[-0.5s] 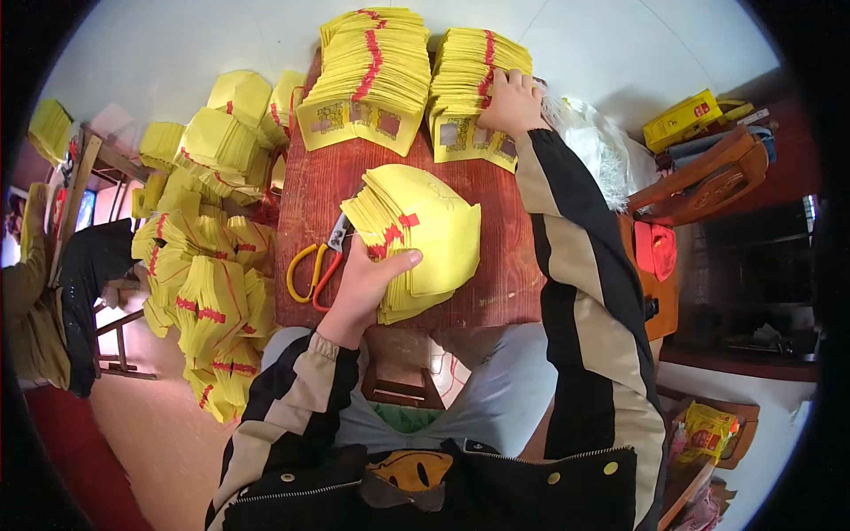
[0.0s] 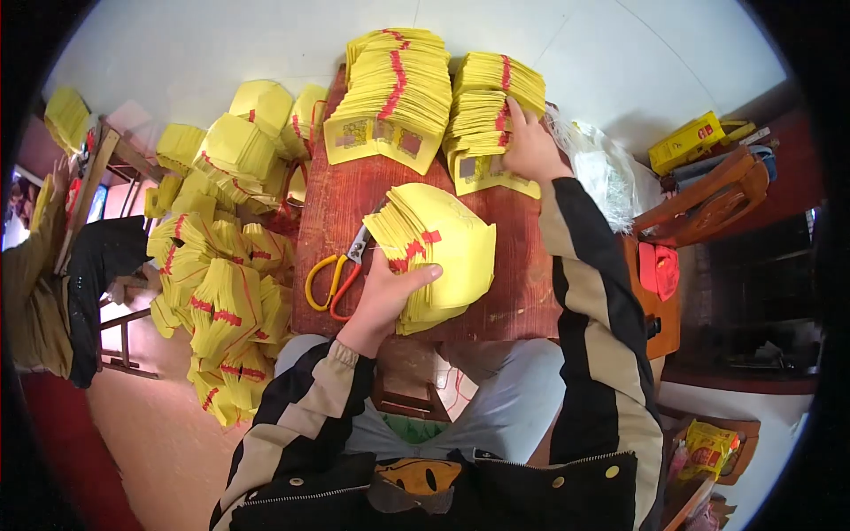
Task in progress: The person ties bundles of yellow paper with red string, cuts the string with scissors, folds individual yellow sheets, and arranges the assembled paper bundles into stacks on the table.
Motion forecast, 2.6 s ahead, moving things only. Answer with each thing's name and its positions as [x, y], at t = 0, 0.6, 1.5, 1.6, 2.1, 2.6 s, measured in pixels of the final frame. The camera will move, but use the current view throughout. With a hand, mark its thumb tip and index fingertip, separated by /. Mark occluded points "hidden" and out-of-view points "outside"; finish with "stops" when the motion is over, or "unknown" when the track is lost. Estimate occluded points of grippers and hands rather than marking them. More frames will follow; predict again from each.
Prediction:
bundle of folded yellow paper: [433, 255] [416, 285] [451, 287] [447, 288] [455, 279] [455, 296]
bundle of folded yellow paper: [491, 141] [481, 195] [476, 201] [479, 193] [475, 202] [467, 204]
left hand: [436, 269]/[418, 233] [452, 300]/[399, 263] [456, 288]/[426, 261] [462, 303]/[421, 269] [473, 326]/[444, 272] [462, 360]/[452, 314]
right hand: [507, 151]/[513, 103] [512, 230]/[542, 175] [519, 169]/[488, 174] [539, 163]/[508, 161] [535, 156]/[479, 164] [500, 155]/[477, 175]

